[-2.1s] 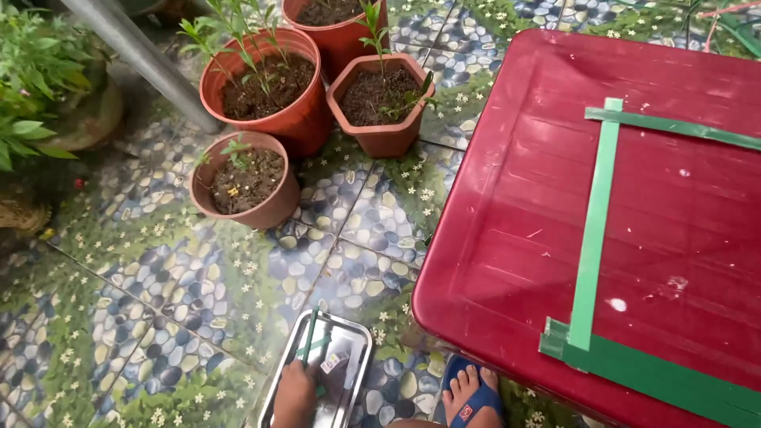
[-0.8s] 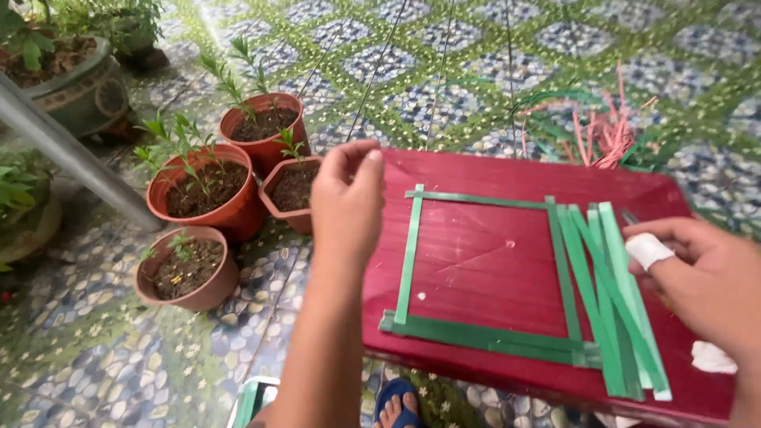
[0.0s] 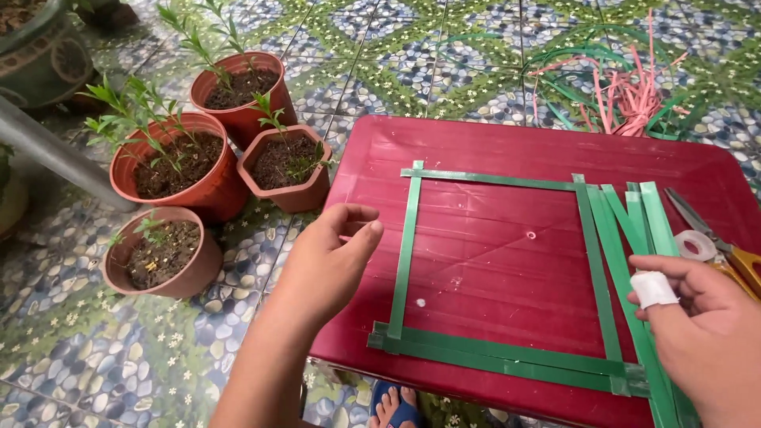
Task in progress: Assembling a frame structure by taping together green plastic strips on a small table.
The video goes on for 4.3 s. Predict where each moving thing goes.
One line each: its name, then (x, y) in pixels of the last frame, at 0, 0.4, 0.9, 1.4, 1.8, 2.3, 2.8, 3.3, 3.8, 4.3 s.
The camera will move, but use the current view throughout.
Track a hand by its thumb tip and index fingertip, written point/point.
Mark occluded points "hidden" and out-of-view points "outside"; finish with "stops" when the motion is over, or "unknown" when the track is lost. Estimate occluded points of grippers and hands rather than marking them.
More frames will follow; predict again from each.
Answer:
square frame of green strips: (502, 271) (502, 271) (482, 271) (473, 272) (471, 271) (470, 275) (514, 211) (522, 198) (510, 211) (543, 203)
left hand: (379, 230)/(380, 224) (413, 275)/(388, 248) (379, 292)/(372, 275) (368, 287)/(363, 273) (373, 291)/(367, 274) (375, 288)/(370, 283) (404, 239)/(410, 240) (401, 237)/(405, 238) (404, 236)/(410, 247) (397, 243)/(423, 229)
right hand: (646, 291)/(627, 261) (640, 291)/(631, 279) (651, 296)/(632, 281) (617, 308)/(597, 287) (632, 313)/(598, 277) (607, 324)/(586, 284) (648, 278)/(641, 260) (661, 275)/(646, 257) (658, 278)/(647, 254) (690, 271)/(684, 245)

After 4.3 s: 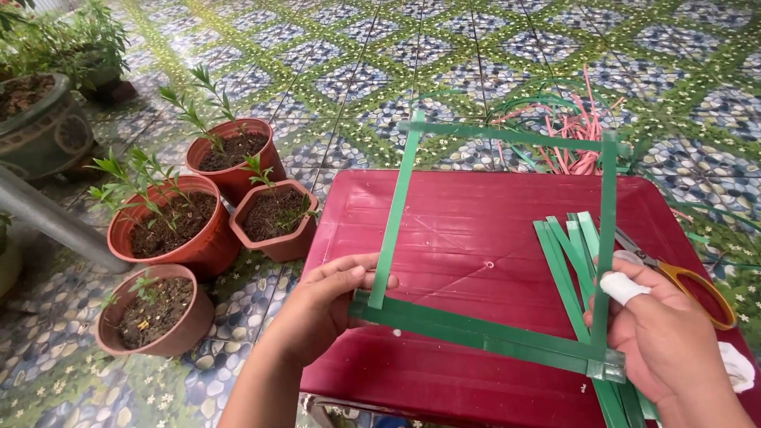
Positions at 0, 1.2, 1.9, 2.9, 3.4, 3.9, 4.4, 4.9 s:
square frame of green strips: (499, 235) (514, 199) (481, 203) (485, 200) (497, 219) (500, 205) (464, 216) (438, 241)
left hand: (365, 276)/(389, 263) (348, 252)/(366, 231) (384, 285)/(409, 250) (345, 260)/(400, 244) (404, 274)/(428, 254) (419, 293)/(428, 271) (376, 285)/(382, 273) (348, 276)/(355, 262)
right hand: (611, 283)/(606, 262) (601, 282)/(602, 261) (537, 304)/(538, 288) (493, 329)/(498, 312) (506, 320)/(514, 304) (511, 317)/(514, 301) (562, 293)/(556, 282) (565, 310)/(550, 292)

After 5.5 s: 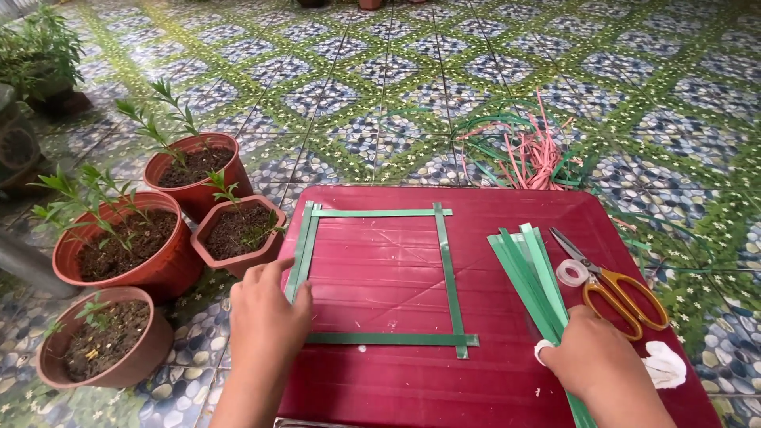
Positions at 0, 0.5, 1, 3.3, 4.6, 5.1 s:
bunch of green plastic strips: (552, 315) (558, 316) (535, 297) (410, 311) (463, 331) (464, 327)
left hand: (306, 286)/(292, 263) (345, 293)/(347, 275) (378, 298)/(382, 281) (420, 307)/(353, 217) (479, 348)/(476, 359) (479, 348)/(483, 360)
right hand: (544, 348)/(574, 334) (555, 349)/(576, 338) (535, 339)/(523, 328) (412, 375)/(424, 390) unknown

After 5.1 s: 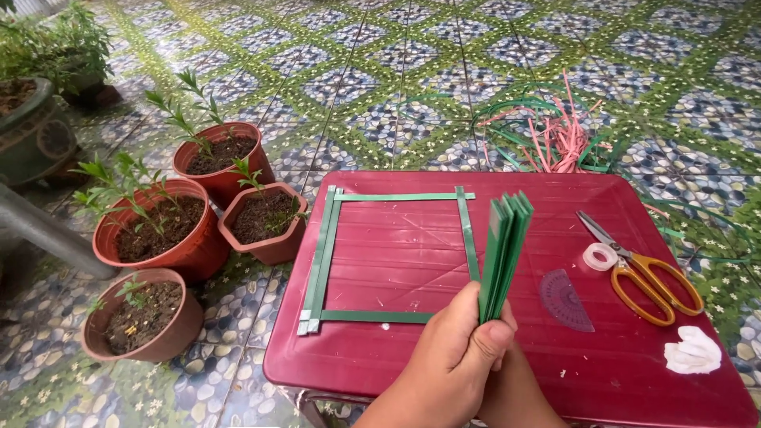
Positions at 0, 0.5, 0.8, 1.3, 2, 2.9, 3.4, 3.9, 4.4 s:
bunch of green plastic strips: (492, 297) (347, 215) (127, 385) outside outside stops
left hand: (506, 318)/(509, 332) (366, 268)/(372, 281) (162, 377)/(172, 382) outside outside outside outside outside outside

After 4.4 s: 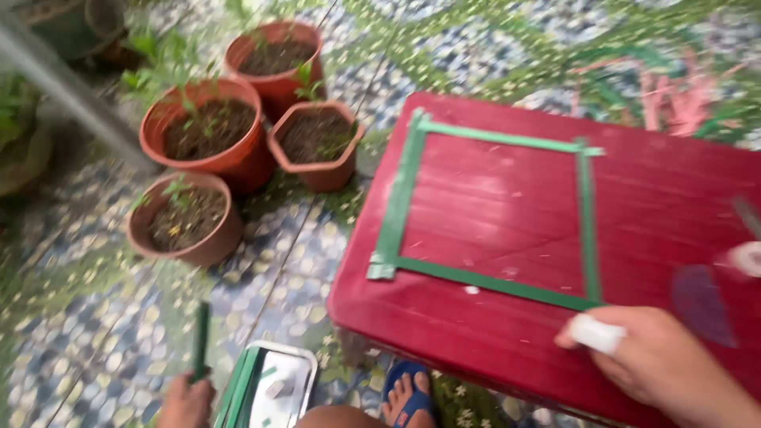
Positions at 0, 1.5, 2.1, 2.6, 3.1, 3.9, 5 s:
stack of green strips with taped ends: (199, 363) (504, 184) (568, 194) (560, 214) stops
single green plastic strip: hidden outside outside (745, 313) (672, 274) (752, 269) (754, 153)
translucent purple protractor: (702, 303) (702, 303) (702, 303) (724, 293) (748, 282) (739, 277) (735, 270)
left hand: (214, 380)/(210, 372) (482, 194)/(468, 182) (568, 187)/(529, 183) (687, 295)/(693, 295) (650, 379)/(634, 320) (627, 309)/(629, 304) (639, 245)/(651, 238)
right hand: (590, 335)/(570, 351) outside outside outside outside outside outside

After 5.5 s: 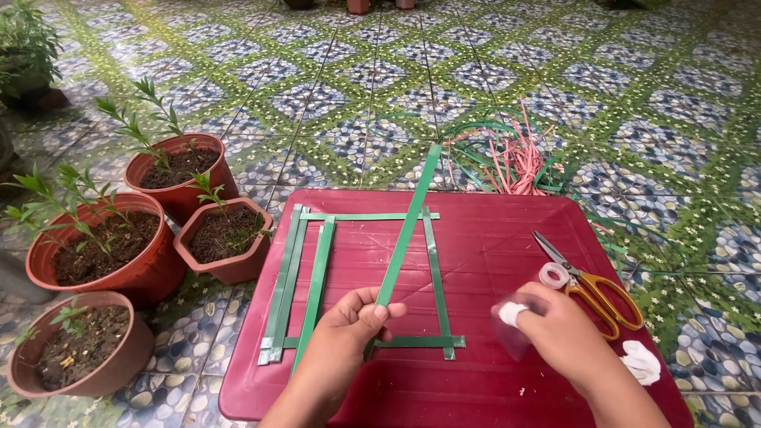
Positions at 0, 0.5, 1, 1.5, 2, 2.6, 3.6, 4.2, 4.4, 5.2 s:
single green plastic strip: (402, 247) (408, 241) (403, 249) (408, 254) (422, 258) (422, 255) (306, 265) (270, 282) (260, 272) (250, 244)
translucent purple protractor: (514, 327) (533, 339) (491, 328) (461, 332) (453, 332) (451, 331) (456, 370) (434, 406) outside (405, 423)
left hand: (385, 308)/(389, 297) (389, 313)/(392, 306) (405, 319)/(401, 315) (414, 326)/(412, 321) (426, 336)/(422, 324) (424, 335)/(427, 321) (399, 318)/(387, 319) (388, 312)/(376, 311) (375, 300)/(364, 303) (346, 292)/(337, 296)
right hand: (510, 315)/(505, 314) (530, 304)/(495, 313) (489, 311)/(483, 301) (451, 334)/(443, 317) (443, 338)/(433, 316) (444, 336)/(436, 313) (453, 363)/(432, 355) (424, 418)/(409, 416) outside (390, 385)/(390, 419)

